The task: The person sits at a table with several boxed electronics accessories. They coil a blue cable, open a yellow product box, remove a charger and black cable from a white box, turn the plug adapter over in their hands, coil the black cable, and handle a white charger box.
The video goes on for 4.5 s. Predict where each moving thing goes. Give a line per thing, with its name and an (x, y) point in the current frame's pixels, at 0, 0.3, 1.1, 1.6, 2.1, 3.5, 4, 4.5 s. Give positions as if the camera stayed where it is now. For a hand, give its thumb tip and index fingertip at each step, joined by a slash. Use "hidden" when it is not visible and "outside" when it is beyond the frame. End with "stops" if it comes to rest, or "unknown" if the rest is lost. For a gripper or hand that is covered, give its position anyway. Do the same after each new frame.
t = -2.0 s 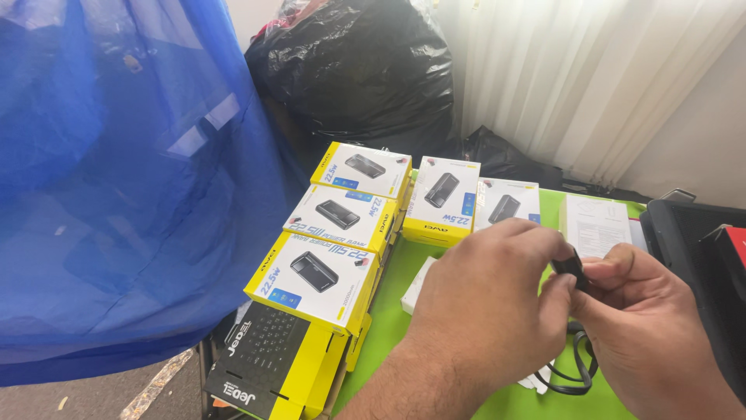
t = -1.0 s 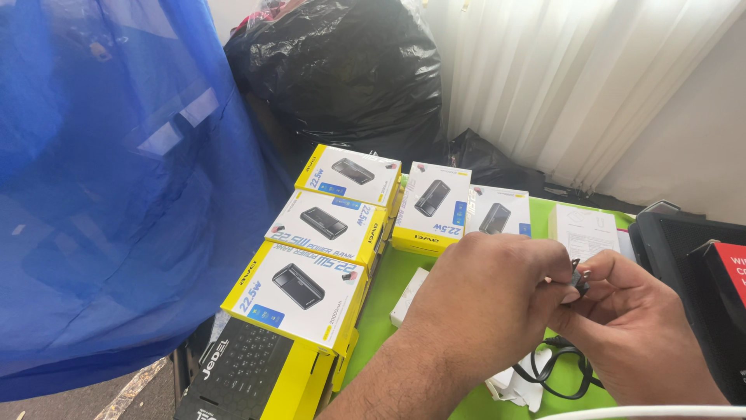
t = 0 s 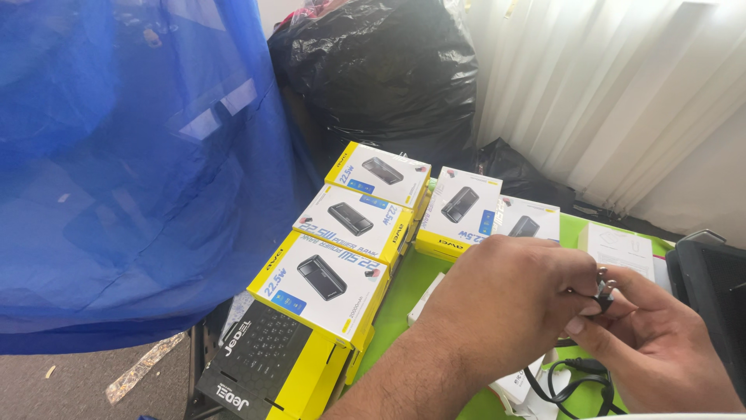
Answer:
black power cable with plug: (577, 366) (576, 358) (576, 342) (597, 327) (615, 331) (636, 325) (687, 330) (709, 328)
left hand: (588, 307)/(583, 296) (579, 301)/(572, 290) (572, 268)/(584, 250) (608, 245)/(612, 212) (632, 285)/(662, 252) (660, 272)/(681, 232) (719, 285)/(719, 236) outside
right hand: (582, 328)/(573, 286) (580, 316)/(577, 291) (553, 299)/(540, 276) (576, 254)/(558, 250) (590, 280)/(577, 264) (672, 278)/(622, 249) (684, 284)/(672, 238) (739, 295)/(727, 250)

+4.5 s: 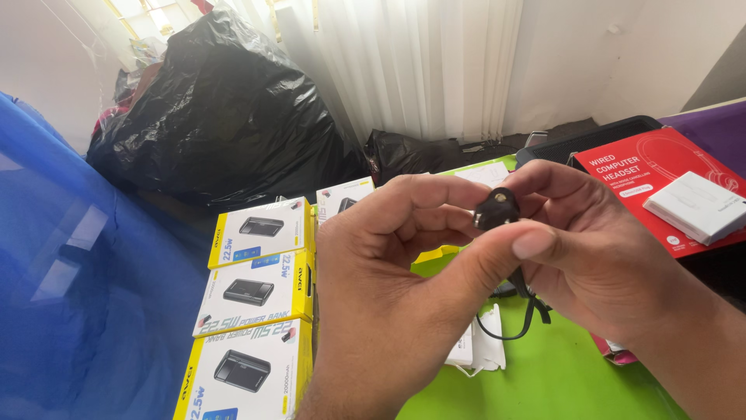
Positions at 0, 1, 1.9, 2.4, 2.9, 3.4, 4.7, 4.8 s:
black power cable with plug: (516, 280) (524, 286) (508, 317) (444, 297) (474, 300) (503, 270) (479, 255) (480, 250)
left hand: (524, 240)/(498, 214) (527, 234)/(488, 213) (494, 331)/(494, 340) (424, 337)/(426, 391) (454, 329)/(453, 351) (535, 288)/(559, 335) (450, 190)/(421, 140) (387, 170)/(371, 141)
right hand: (531, 230)/(511, 193) (531, 220)/(503, 190) (501, 329)/(477, 310) (452, 305)/(452, 292) (487, 285)/(489, 281) (511, 233)/(492, 242) (507, 257)/(518, 279) (514, 260)/(522, 288)

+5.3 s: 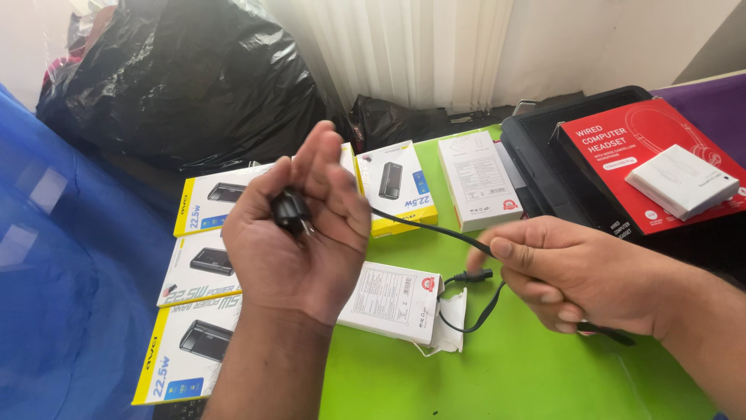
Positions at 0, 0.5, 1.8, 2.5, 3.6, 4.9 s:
black power cable with plug: (443, 232) (460, 232) (435, 291) (427, 172) (439, 272) (452, 211)
opened white charger box: (390, 301) (390, 301) (390, 301) (390, 301) (400, 338) (354, 343)
left hand: (283, 158)/(320, 124) (362, 197)/(401, 196) (389, 125)/(367, 67) (471, 144)/(442, 76) (418, 238)/(419, 204) (394, 203)/(372, 239)
right hand: (494, 241)/(485, 273) (505, 246)/(488, 242) (436, 255)/(423, 249) (452, 238)/(453, 255) (458, 287)/(471, 303) (485, 232)/(481, 206)

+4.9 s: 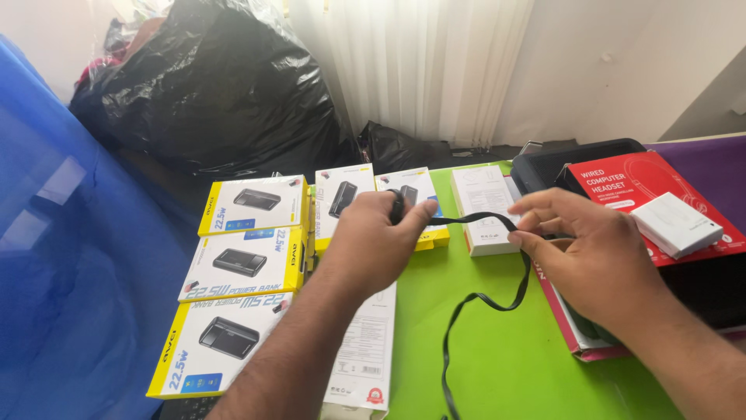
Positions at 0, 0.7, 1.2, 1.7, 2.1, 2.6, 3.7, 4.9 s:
black power cable with plug: (484, 217) (525, 298) (479, 199) (449, 211) (425, 217) (430, 255) (444, 271) (419, 171)
left hand: (434, 204)/(407, 236) (498, 178)/(481, 219) (437, 164)/(416, 203) (419, 185)/(401, 212) (423, 208)/(405, 230) (416, 259)/(397, 277) (460, 281)/(489, 294) (369, 123)/(411, 157)
right hand: (511, 239)/(509, 216) (506, 203)/(496, 191) (509, 205)/(485, 234) (471, 219)/(477, 241) (431, 222)/(423, 224) (432, 267)/(424, 245) (435, 236)/(450, 266) (429, 184)/(418, 179)

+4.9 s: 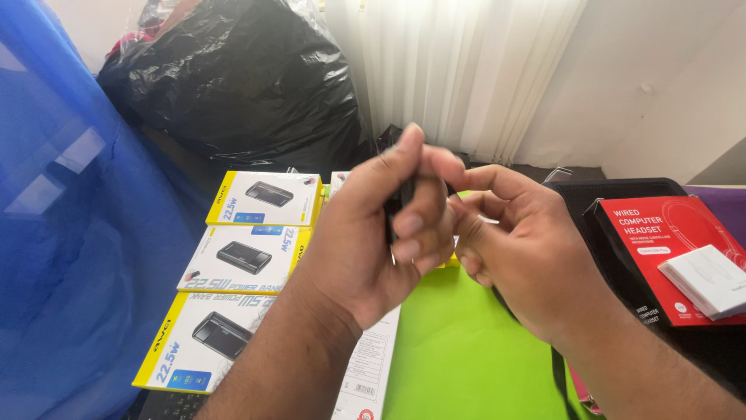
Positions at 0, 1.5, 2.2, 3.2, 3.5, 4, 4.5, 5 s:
black power cable with plug: (449, 192) (460, 181) (439, 219) (437, 187) (440, 199) (411, 186) (420, 180) (403, 146)
left hand: (402, 133)/(446, 178) (365, 67)/(445, 78) (350, 85)/(409, 74) (339, 55)/(391, 34) (394, 67)/(429, 36) (344, 56)/(383, 36) (395, 80)/(419, 41) (275, 51)/(337, 21)
right hand: (457, 206)/(444, 199) (467, 183)/(450, 183) (451, 242)/(450, 228) (466, 214)/(457, 213) (453, 213)/(441, 228) (432, 224)/(443, 204) (441, 207)/(430, 244) (468, 192)/(446, 224)

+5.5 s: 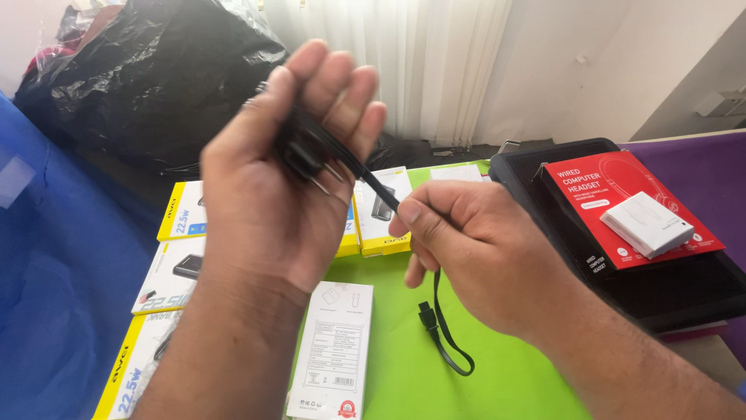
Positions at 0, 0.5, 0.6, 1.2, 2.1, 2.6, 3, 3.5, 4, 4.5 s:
black power cable with plug: (344, 157) (406, 204) (407, 234) (405, 293) (405, 225) (414, 292) (392, 335) (407, 348) (375, 261) (471, 262)
left hand: (273, 87)/(313, 61) (424, 224)/(428, 213) (417, 233)/(412, 226) (416, 309)/(383, 313) (373, 161)/(402, 147) (380, 223)/(386, 217) (378, 262)/(392, 264) (383, 287)/(439, 401) (350, 200)/(386, 180) (498, 243)/(491, 283)
right hand: (402, 208)/(394, 241) (440, 250)/(445, 253) (435, 275)/(421, 256) (439, 274)/(442, 273) (475, 351)/(460, 338) (557, 329)/(549, 334) (518, 301)/(531, 302) (441, 268)/(445, 266) (421, 334)/(416, 310) (525, 359)/(495, 322)

